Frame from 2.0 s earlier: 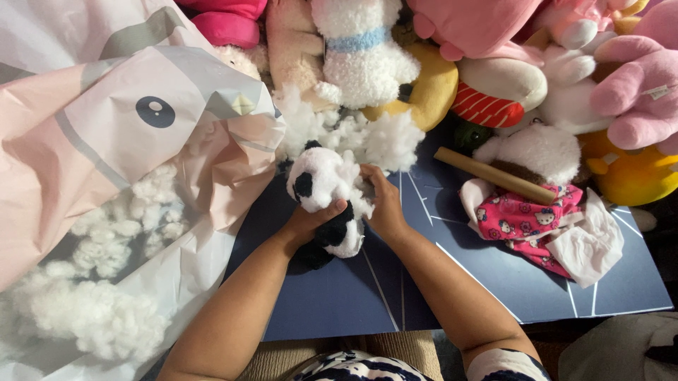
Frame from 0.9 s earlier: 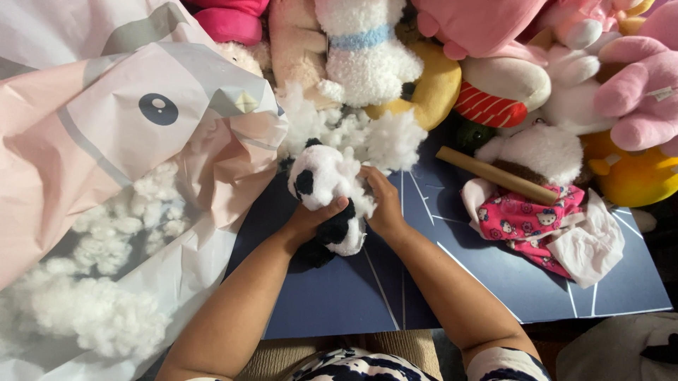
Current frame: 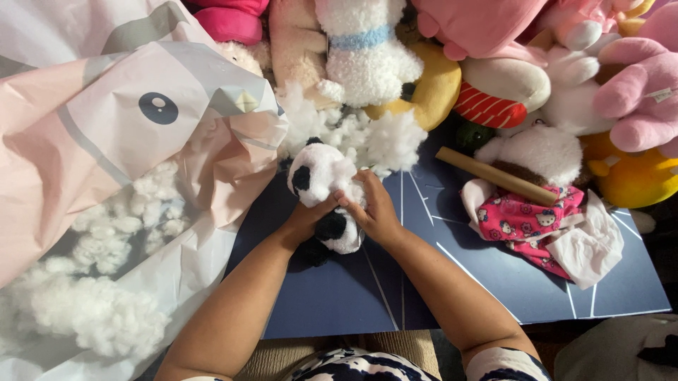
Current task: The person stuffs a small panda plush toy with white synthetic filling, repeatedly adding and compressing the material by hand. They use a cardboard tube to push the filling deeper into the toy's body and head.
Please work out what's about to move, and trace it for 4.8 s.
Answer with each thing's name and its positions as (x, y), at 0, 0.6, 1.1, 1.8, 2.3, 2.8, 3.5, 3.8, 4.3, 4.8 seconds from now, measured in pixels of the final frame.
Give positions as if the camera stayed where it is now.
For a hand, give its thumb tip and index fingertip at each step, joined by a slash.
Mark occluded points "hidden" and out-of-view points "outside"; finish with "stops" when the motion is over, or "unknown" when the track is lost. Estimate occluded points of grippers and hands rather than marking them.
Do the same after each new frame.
left hand: (347, 188)/(347, 173) (350, 189)/(350, 173) (353, 185)/(344, 161) (345, 185)/(338, 162) (347, 186)/(338, 162) (347, 190)/(336, 163) (354, 189)/(338, 158) (344, 187)/(336, 163) stops
right hand: (341, 199)/(353, 177) (343, 202)/(355, 179) (359, 192)/(361, 180) (354, 187)/(372, 153) (354, 191)/(365, 166) (356, 192)/(364, 169) (373, 184)/(358, 172) (361, 188)/(356, 171) (380, 185)/(360, 178) (362, 190)/(365, 175)

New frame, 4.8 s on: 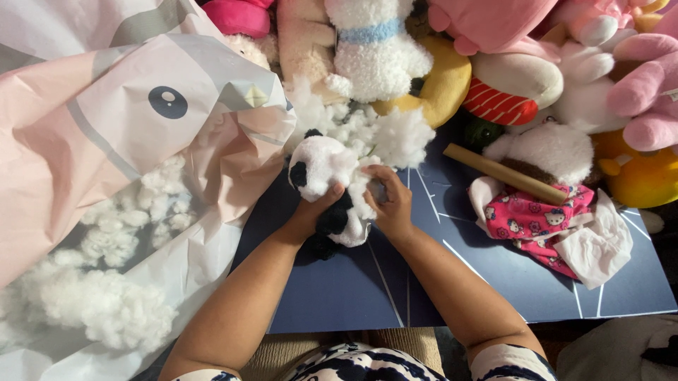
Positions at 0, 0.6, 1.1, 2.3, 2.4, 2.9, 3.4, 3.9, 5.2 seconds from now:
left hand: (355, 183)/(346, 159) (357, 185)/(350, 163) (351, 182)/(344, 161) (339, 164)/(344, 154) stops
right hand: (368, 185)/(371, 170) (366, 185)/(365, 173) (370, 185)/(366, 178) (359, 197)/(375, 166) (360, 197)/(373, 167) stops

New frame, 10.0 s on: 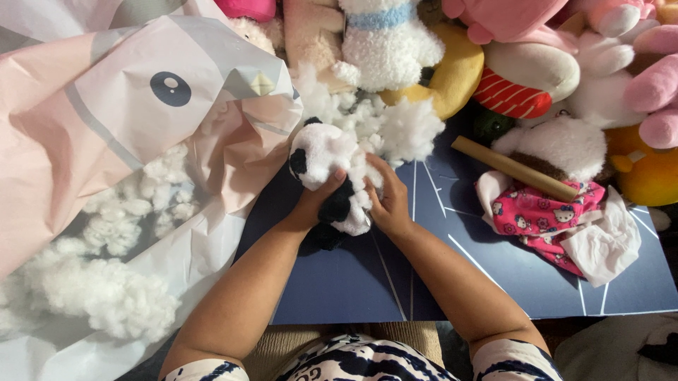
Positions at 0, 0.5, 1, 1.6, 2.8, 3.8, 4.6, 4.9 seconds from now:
clump of white synthetic filling: (363, 174) (365, 173) (361, 175) (361, 176) (362, 174) (374, 174) stops
right hand: (366, 180)/(368, 156) (380, 191)/(367, 159) (375, 182)/(362, 158) (372, 181)/(362, 157) (370, 183)/(367, 154) (389, 188)/(387, 147) (388, 189)/(397, 151) (386, 190)/(395, 149)

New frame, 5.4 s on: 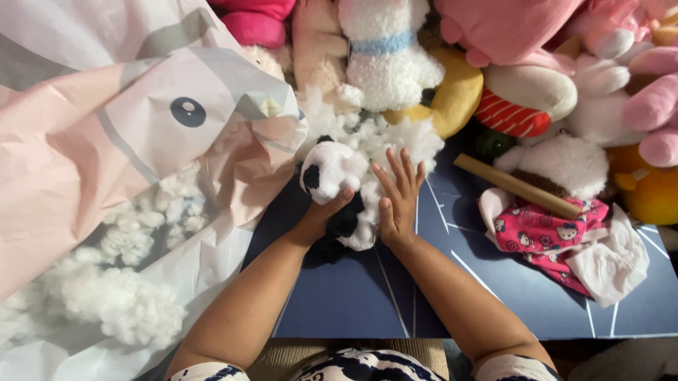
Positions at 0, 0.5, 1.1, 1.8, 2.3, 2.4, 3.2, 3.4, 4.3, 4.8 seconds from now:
small black and white panda plush: (340, 197) (338, 202) (326, 203) (332, 200) (336, 209) (334, 210) (336, 207) (336, 210) (343, 214) (342, 219)
brown cardboard tube: (518, 185) (518, 185) (518, 185) (518, 185) (518, 185) (518, 185) (518, 185) (518, 185) (496, 205) (549, 238)
clump of white synthetic filling: (372, 190) (373, 190) (353, 198) (331, 200) (335, 206) (328, 205) (337, 205) (338, 205) (364, 214) (364, 214)
left hand: (365, 187)/(354, 162) (363, 184)/(359, 163) (351, 194)/(342, 169) (334, 189)/(318, 170) (328, 190)/(310, 165) (321, 193)/(312, 176) (325, 218)/(321, 196) (323, 212)/(325, 202) (335, 214)/(331, 199) (337, 224)/(333, 213)
right hand: (385, 201)/(375, 164) (391, 190)/(395, 156) (372, 203)/(356, 176) (342, 208)/(343, 203) (346, 236)/(337, 221) (339, 234)/(333, 225) (339, 221)/(334, 207) (345, 223)/(335, 210) (464, 208)/(468, 184) (526, 211)/(553, 210)

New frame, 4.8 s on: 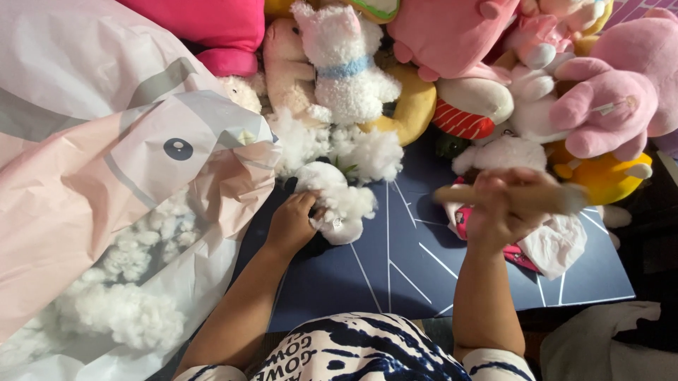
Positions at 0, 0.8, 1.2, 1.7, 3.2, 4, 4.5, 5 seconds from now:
brown cardboard tube: (511, 197) (378, 184) (385, 177) (383, 177) (353, 175) (349, 182) (358, 181) (378, 179)
clump of white synthetic filling: (347, 201) (339, 203) (341, 203) (337, 205) (333, 222) stops
left hand: (322, 210)/(318, 200) (323, 210)/(325, 204) (320, 212)/(325, 206) (322, 214)/(320, 220) (331, 208)/(321, 217) (333, 212)/(322, 215) (334, 213)/(325, 218) (326, 210)/(318, 218)
right hand: (492, 177)/(515, 174) (365, 172)/(370, 181) (378, 164)/(385, 170) (375, 166)/(381, 171) (332, 182)/(343, 184) (331, 182)/(339, 183) (335, 184)/(346, 187) (352, 177)/(367, 174)

